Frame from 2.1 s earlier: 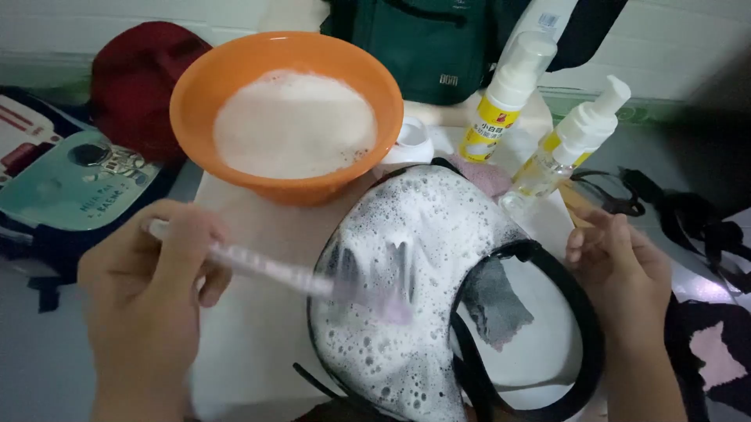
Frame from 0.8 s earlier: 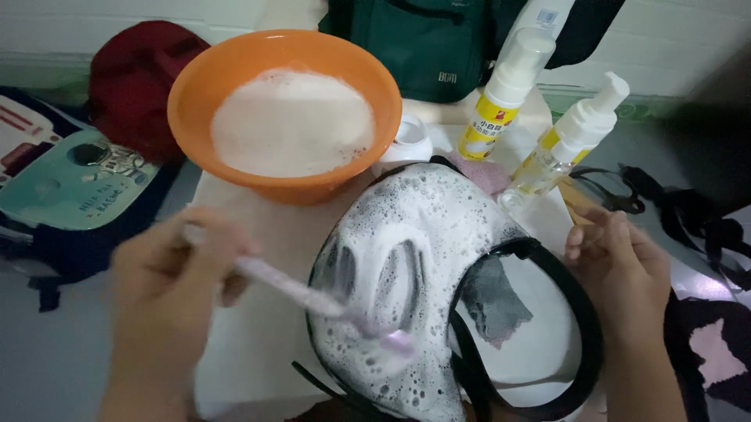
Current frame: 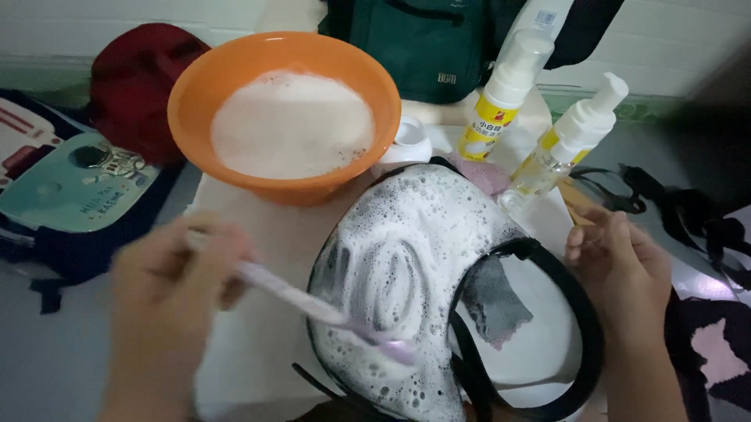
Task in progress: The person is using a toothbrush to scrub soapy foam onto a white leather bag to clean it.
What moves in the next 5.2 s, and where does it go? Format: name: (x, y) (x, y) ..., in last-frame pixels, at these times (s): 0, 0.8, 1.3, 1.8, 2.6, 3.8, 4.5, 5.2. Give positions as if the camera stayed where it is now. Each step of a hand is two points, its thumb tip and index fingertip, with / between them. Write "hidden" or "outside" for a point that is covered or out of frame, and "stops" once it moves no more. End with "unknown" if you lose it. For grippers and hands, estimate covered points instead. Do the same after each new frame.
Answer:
white and purple toothbrush: (300, 300) (268, 289) (301, 300) (325, 287) (314, 284) (311, 327) (302, 250) (330, 248)
left hand: (241, 229)/(257, 273) (203, 215)/(219, 263) (238, 243)/(256, 259) (266, 237)/(277, 270) (255, 239)/(270, 263) (254, 258)/(266, 285) (238, 216)/(255, 231) (269, 216)/(287, 236)

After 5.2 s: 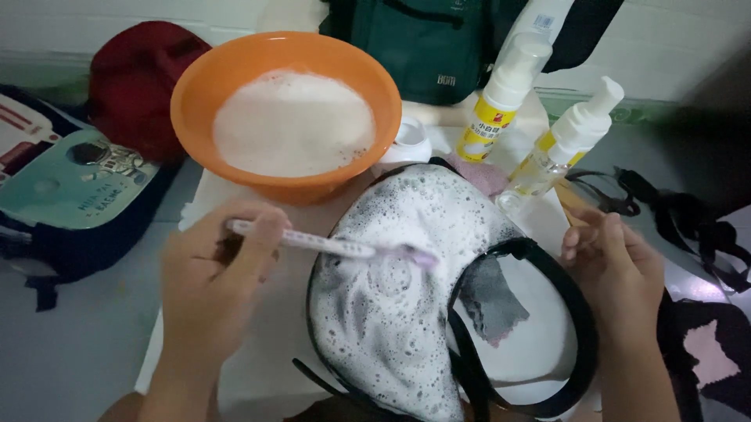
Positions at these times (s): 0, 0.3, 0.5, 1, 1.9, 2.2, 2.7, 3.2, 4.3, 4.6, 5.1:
white and purple toothbrush: (331, 245) (286, 259) (324, 220) (307, 220) (333, 240) (324, 214) (275, 223) (278, 220) (315, 258) (257, 271) (280, 289)
left hand: (272, 213)/(288, 233) (219, 213)/(233, 238) (273, 211)/(278, 215) (247, 202)/(269, 224) (283, 226)/(292, 245) (279, 213)/(287, 210) (223, 204)/(235, 208) (249, 219)/(259, 217) (285, 249)/(289, 254) (220, 256)/(224, 263) (245, 274)/(244, 285)

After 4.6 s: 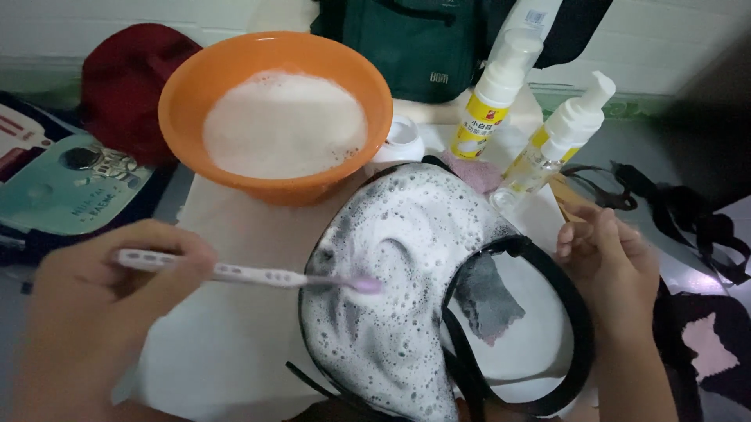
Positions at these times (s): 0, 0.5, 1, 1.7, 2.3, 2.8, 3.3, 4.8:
white and purple toothbrush: (249, 274) (273, 292) (273, 264) (257, 282) (233, 251) (200, 270) (247, 280) (316, 224)
left hand: (211, 260)/(215, 266) (236, 277)/(236, 289) (237, 250)/(240, 264) (215, 257)/(226, 268) (190, 227)/(202, 237) (147, 237)/(169, 256) (205, 256)/(216, 270) (285, 225)/(291, 227)

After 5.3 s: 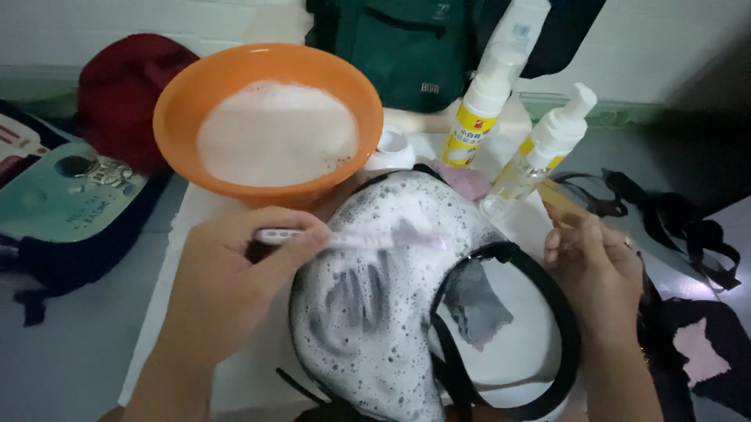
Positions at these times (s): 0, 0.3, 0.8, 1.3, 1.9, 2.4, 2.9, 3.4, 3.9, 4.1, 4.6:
white and purple toothbrush: (351, 239) (377, 211) (442, 212) (415, 213) (313, 207) (309, 204) (254, 247) (265, 269) (294, 246) (301, 241) (295, 262)
left hand: (324, 235)/(325, 232) (355, 209)/(356, 212) (432, 213)/(435, 213) (399, 214)/(401, 206) (286, 205)/(289, 206) (276, 197)/(278, 193) (216, 241)/(221, 239) (220, 275)/(235, 276) (245, 250)/(260, 240) (260, 229)/(274, 250) (250, 232)/(262, 255)

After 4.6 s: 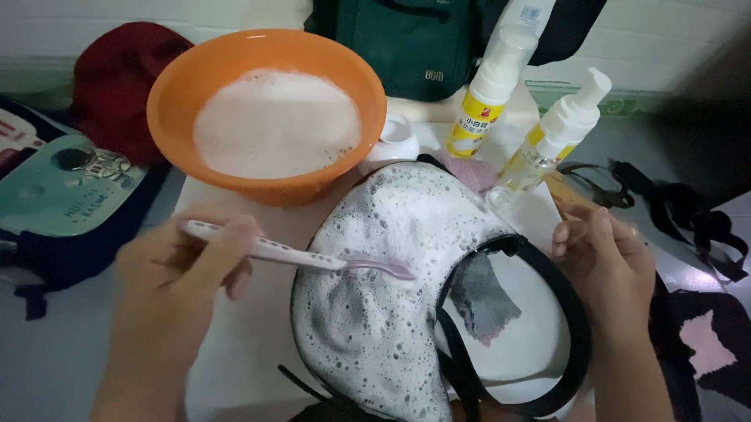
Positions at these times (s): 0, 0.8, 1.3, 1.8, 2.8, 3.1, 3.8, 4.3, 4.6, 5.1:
white and purple toothbrush: (297, 257) (226, 245) (258, 267) (282, 250) (232, 264) (216, 260) (258, 257) (302, 277) (324, 306) (312, 304)
left hand: (250, 226)/(262, 250) (179, 218)/(199, 261) (196, 227)/(215, 255) (226, 220)/(247, 250) (170, 226)/(193, 245) (150, 219)/(181, 262) (202, 241)/(218, 273) (254, 261)/(267, 294) (272, 277)/(280, 305) (258, 282)/(275, 293)

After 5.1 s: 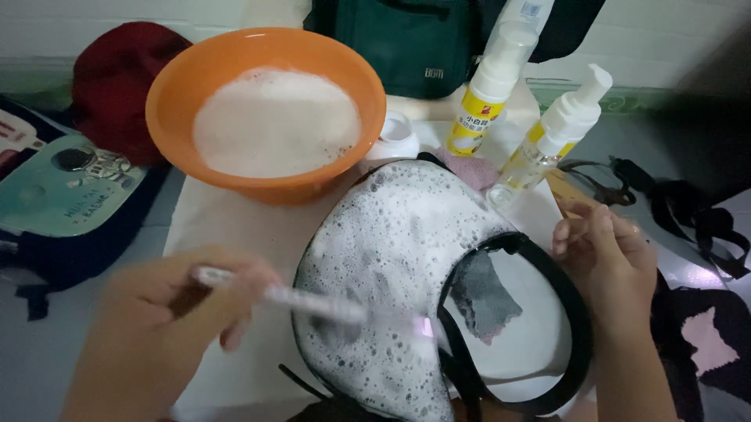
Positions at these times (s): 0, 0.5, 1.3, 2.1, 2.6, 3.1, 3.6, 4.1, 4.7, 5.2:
white and purple toothbrush: (313, 304) (273, 281) (195, 273) (233, 265) (278, 222) (305, 215) (362, 221) (402, 177) (405, 191) (284, 220)
left hand: (259, 282)/(276, 293) (214, 264)/(238, 282) (123, 235)/(141, 246) (177, 223)/(202, 234) (230, 207)/(246, 255) (261, 209)/(277, 221) (322, 218)/(336, 217) (385, 163)/(395, 180) (377, 185)/(386, 181) (226, 170)/(255, 203)

